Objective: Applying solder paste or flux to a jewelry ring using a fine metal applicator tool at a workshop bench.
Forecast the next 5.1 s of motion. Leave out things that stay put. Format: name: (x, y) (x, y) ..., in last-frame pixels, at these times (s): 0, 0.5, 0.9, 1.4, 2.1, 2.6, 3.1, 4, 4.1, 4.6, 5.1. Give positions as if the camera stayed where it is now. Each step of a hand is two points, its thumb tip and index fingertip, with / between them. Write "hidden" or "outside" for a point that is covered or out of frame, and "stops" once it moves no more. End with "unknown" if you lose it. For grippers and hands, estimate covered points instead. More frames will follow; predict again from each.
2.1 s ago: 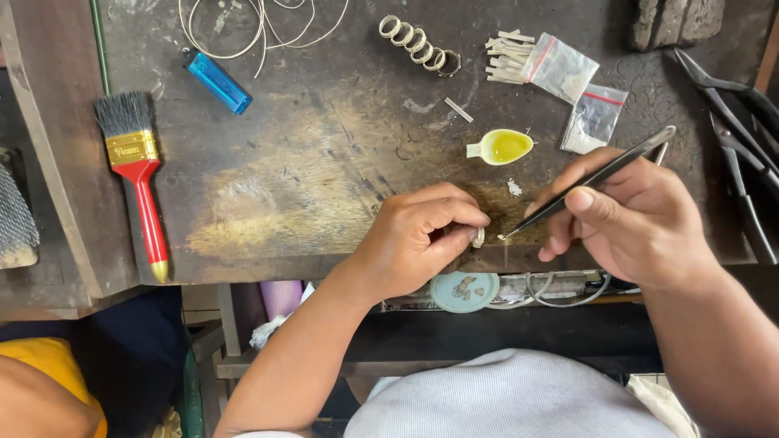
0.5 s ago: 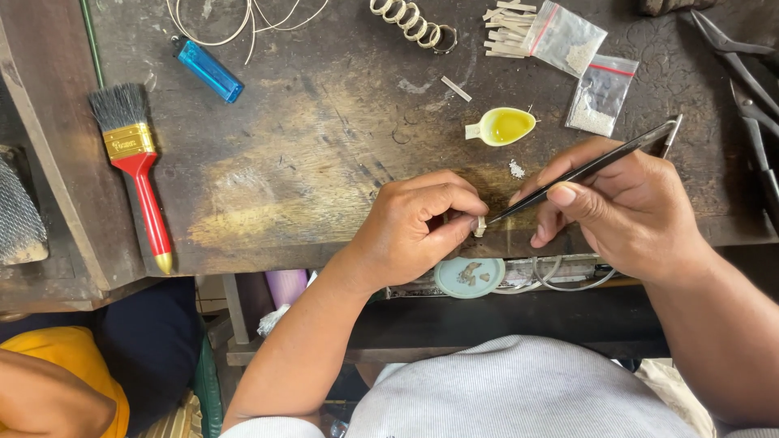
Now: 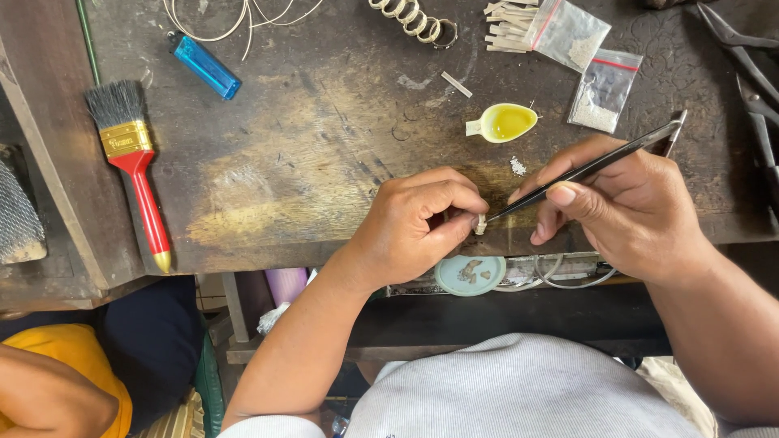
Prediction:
small silver ring: (481, 224) (480, 217) (485, 192) (485, 187) (485, 188) (485, 193) (479, 201) (479, 200) (480, 200) (479, 189) (477, 180)
long dark metal tweezers: (584, 170) (596, 169) (614, 166) (600, 175) (599, 175) (611, 174) (598, 187) outside outside (768, 55) (777, 72)
thin brown applicator brush with silver end: (674, 136) (674, 136) (674, 136) (674, 136) (674, 136) (674, 136) (674, 136) (674, 136) (674, 136) (674, 136) (695, 149)
left hand: (473, 212)/(483, 211) (468, 206)/(485, 202) (475, 197)/(476, 190) (474, 193)/(475, 186) (475, 194)/(475, 185) (476, 194)/(477, 184) (465, 195)/(480, 184) (468, 195)/(482, 186) (469, 195)/(482, 187) (471, 189)/(474, 182) (470, 181)/(470, 173)
right hand: (558, 197)/(532, 185) (565, 190)/(540, 199) (584, 180)/(564, 172) (563, 184)/(550, 180) (563, 179)/(543, 178) (574, 184)/(558, 174) (558, 200)/(546, 176) outside/(765, 89) outside (732, 112)/(772, 113) (690, 173)/(706, 97)

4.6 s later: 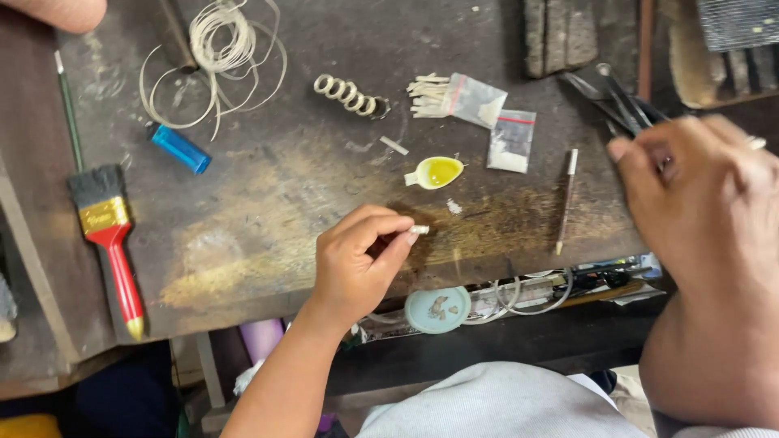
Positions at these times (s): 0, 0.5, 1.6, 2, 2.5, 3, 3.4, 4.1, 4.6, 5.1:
small silver ring: (419, 230) (415, 223) (428, 248) (438, 253) (420, 220) (419, 219) (418, 222) (424, 226) stops
thin brown applicator brush with silver end: (566, 201) (573, 183) (479, 173) (460, 205) (485, 138) (475, 136) (490, 136) (471, 193) stops
left hand: (412, 231)/(413, 225) (409, 224)/(408, 218) (429, 246)/(432, 236) (433, 243)/(438, 237) (416, 215)/(419, 208) (416, 214)/(419, 205) (415, 215)/(421, 205) (419, 221)/(423, 213) stops
right hand: (607, 151)/(636, 149) (591, 201)/(588, 141) (504, 188)/(510, 162) (481, 222)/(474, 210) (502, 147)/(501, 148) (494, 147)/(495, 150) (506, 142)/(504, 148) (493, 190)/(489, 194) (487, 192)/(484, 201) (487, 192)/(483, 199)

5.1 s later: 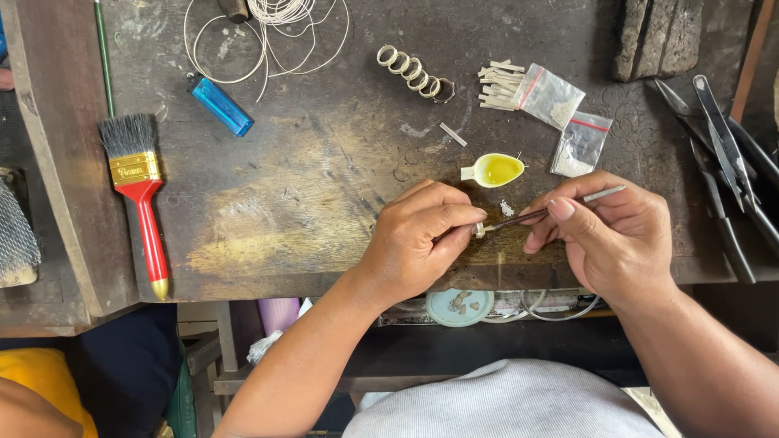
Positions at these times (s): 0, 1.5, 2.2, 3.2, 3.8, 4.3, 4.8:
thin brown applicator brush with silver end: (554, 209) (591, 172) (554, 210) (576, 189) (572, 189) (576, 187) (588, 188)
right hand: (556, 203)/(547, 208) (587, 168)/(585, 167) (550, 203)/(546, 208) (571, 184)/(571, 179) (567, 183)/(569, 179) (572, 180)/(573, 179) (582, 182)/(580, 181)

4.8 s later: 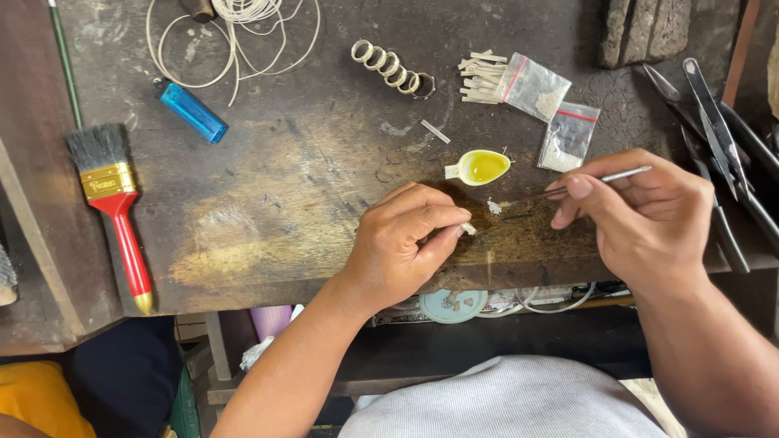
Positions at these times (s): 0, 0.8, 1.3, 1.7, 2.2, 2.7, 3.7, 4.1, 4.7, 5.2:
thin brown applicator brush with silver end: (577, 185) (542, 205) (543, 208) (545, 208) (569, 197) (554, 201) stops
right hand: (570, 178)/(569, 178) (550, 199)/(543, 203) (548, 206)/(540, 201) (552, 208)/(544, 195) (582, 190)/(574, 192) (560, 196)/(554, 195) stops

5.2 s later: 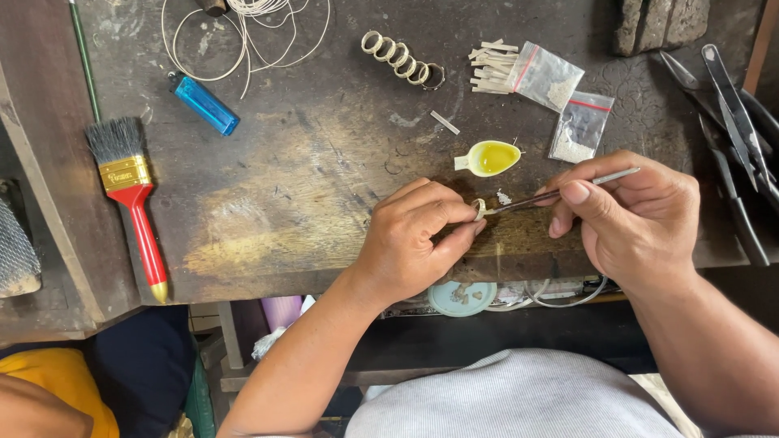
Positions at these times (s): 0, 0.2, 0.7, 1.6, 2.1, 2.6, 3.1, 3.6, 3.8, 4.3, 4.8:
thin brown applicator brush with silver end: (562, 191) (563, 191) (564, 190) (563, 190) (575, 188) (572, 172) (570, 174) (576, 176) (569, 176) (565, 177) (575, 187)
right hand: (566, 187)/(563, 183) (567, 186)/(563, 184) (570, 186)/(565, 183) (569, 183)/(564, 183) (582, 179)/(577, 180) (569, 160)/(571, 167) (567, 159)/(569, 169) (571, 163)/(570, 172) (566, 163)/(565, 171) (562, 164)/(563, 172) (581, 175)/(577, 180)

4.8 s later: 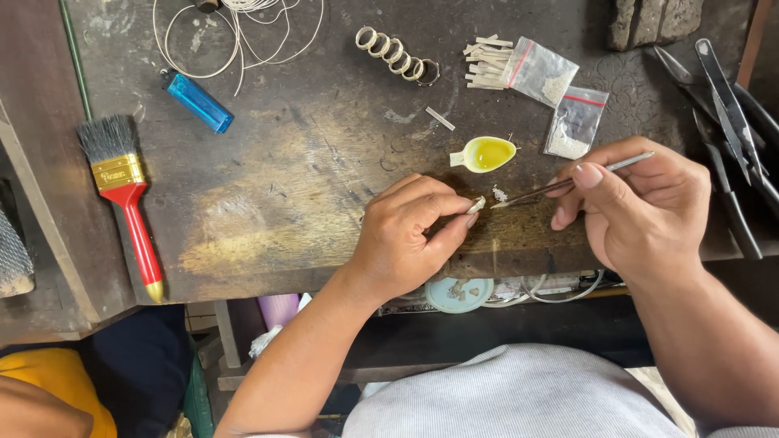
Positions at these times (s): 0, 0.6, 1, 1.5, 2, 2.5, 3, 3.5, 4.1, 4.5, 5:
thin brown applicator brush with silver end: (572, 181) (561, 182) (560, 183) (562, 184) (563, 185) (564, 188) (562, 187) (563, 187) (557, 183) stops
right hand: (578, 169)/(574, 174) (566, 172)/(562, 175) (566, 173)/(562, 175) (566, 175)/(562, 177) (567, 176)/(565, 176) (567, 175)/(564, 179) (563, 176)/(561, 178) (565, 176)/(563, 178) (569, 178)/(561, 180) (569, 180)/(562, 181) (564, 181)/(556, 181)

